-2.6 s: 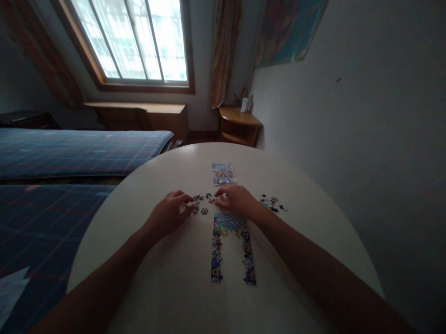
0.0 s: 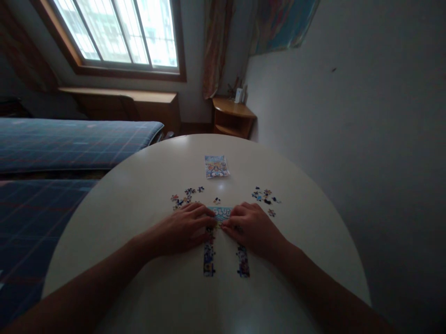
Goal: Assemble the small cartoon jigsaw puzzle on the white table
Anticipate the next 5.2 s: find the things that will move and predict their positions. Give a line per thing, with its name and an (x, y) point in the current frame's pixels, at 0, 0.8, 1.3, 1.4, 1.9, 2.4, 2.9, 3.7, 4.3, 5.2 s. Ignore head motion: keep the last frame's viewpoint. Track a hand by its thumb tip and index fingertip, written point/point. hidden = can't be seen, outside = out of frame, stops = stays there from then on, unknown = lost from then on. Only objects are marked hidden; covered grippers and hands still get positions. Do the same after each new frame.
left hand: (210, 237)/(218, 228) (211, 243)/(223, 228) (216, 224)/(216, 225) (217, 222)/(217, 223) (219, 216)/(212, 221) (214, 217)/(215, 222) (211, 223)/(214, 225) (218, 254)/(231, 227) (209, 221)/(216, 206) (208, 235)/(220, 223)
right hand: (224, 228)/(224, 228) (227, 227)/(226, 226) (222, 224)/(220, 218) (222, 220)/(222, 216) (219, 223)/(216, 211) (226, 225)/(219, 220) (228, 228)/(223, 227) (271, 196)/(267, 194) (273, 199)/(269, 197) (268, 194)/(269, 192)

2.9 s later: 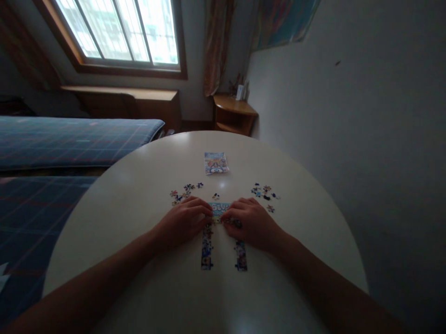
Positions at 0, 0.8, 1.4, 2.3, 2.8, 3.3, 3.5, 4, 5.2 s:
pink and yellow jigsaw piece: hidden (268, 190) (268, 190) (267, 188) (266, 189) (266, 191) (266, 191) (268, 190) (221, 221)
left hand: (209, 219)/(213, 220) (217, 249)/(230, 222) (208, 216)/(214, 202) (207, 230)/(218, 218) (207, 232)/(220, 221) (214, 228)/(225, 222) (215, 226)/(225, 222) (214, 224)/(224, 218) (212, 230)/(219, 224)
right hand: (227, 224)/(222, 222) (270, 192)/(266, 191) (273, 196)/(269, 193) (268, 190)/(269, 189) (267, 192)/(266, 189) (267, 193)/(267, 192) (267, 194)/(266, 191) (267, 194)/(268, 191) (225, 227)/(221, 216)

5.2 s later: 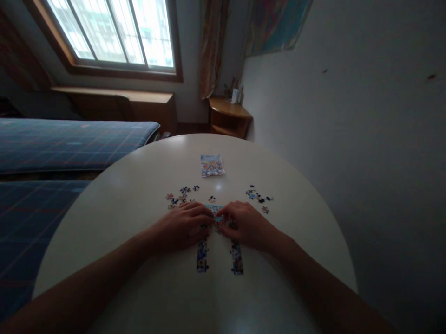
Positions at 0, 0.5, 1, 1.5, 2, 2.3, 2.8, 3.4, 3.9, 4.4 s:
brownish patterned jigsaw piece: (266, 210) (266, 210) (264, 208) (263, 207) (263, 207) (263, 204) (263, 200) (262, 199) stops
left hand: (208, 232)/(215, 226) (210, 240)/(224, 228) (210, 240)/(223, 228) (184, 208)/(190, 202) (181, 207)/(184, 203) (180, 203)/(182, 200) (169, 209)/(170, 210) (182, 190)/(184, 185) (184, 190)/(188, 188) (187, 188)/(189, 190)
right hand: (221, 229)/(217, 218) (239, 211)/(237, 205) (265, 209)/(267, 206) (263, 209)/(263, 206) (264, 209)/(264, 207) (264, 208)/(265, 205) (266, 203)/(264, 202) (264, 204)/(262, 202) (265, 204)/(260, 202) (260, 200)/(259, 200)

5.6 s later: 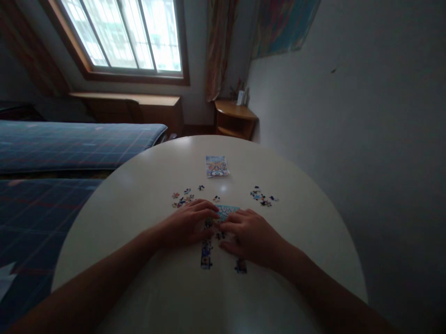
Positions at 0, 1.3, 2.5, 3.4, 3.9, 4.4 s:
left hand: (213, 232)/(220, 221) (219, 227)/(219, 226) (218, 228)/(218, 228) (217, 236)/(220, 236) (217, 237)/(219, 238) (185, 199)/(185, 195)
right hand: (223, 243)/(219, 233) (226, 232)/(223, 232) (228, 234)/(227, 230) (226, 239)/(227, 237) (230, 234)/(231, 238) (277, 196)/(275, 195)

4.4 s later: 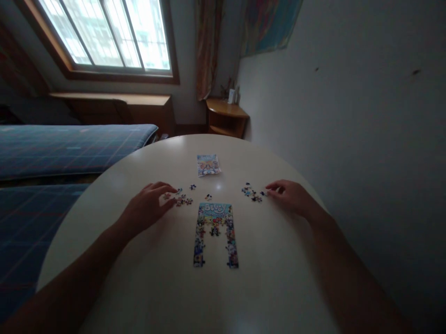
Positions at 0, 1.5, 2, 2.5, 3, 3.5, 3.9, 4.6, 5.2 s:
pinkish jigsaw piece: (167, 196) hidden hidden hidden (201, 207) (214, 227) (214, 230) (213, 237) (213, 237)
left hand: (177, 199)/(177, 195) (192, 203)/(192, 200) (191, 203)/(192, 198) (191, 204)/(192, 202) (199, 207)/(199, 208) (211, 225)/(210, 226) (211, 226)/(212, 226) (209, 233)/(217, 220) (209, 234)/(218, 221)
right hand: (268, 192)/(266, 190) (259, 193)/(258, 191) (258, 194)/(257, 192) (258, 195)/(257, 192) (240, 202)/(237, 198) (216, 233)/(219, 228) (217, 237)/(220, 233) (218, 244)/(221, 237) (218, 242)/(219, 238)

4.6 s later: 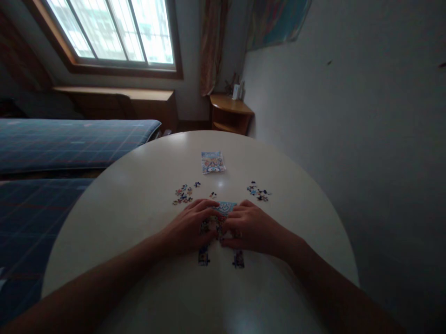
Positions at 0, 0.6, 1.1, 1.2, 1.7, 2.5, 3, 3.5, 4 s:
left hand: (213, 232)/(222, 219) (213, 233)/(223, 220) (212, 234)/(223, 220) (212, 234)/(223, 221) (212, 232)/(223, 223) (178, 195)/(177, 195) (188, 198)/(187, 197) (205, 210)/(214, 197) (206, 207)/(212, 194)
right hand: (223, 243)/(225, 236) (223, 241)/(224, 237) (223, 242)/(224, 239) (222, 243)/(223, 239) (221, 242)/(222, 237) (250, 204)/(247, 197) (232, 231)/(225, 205) (234, 227)/(226, 204) (267, 197)/(264, 188)

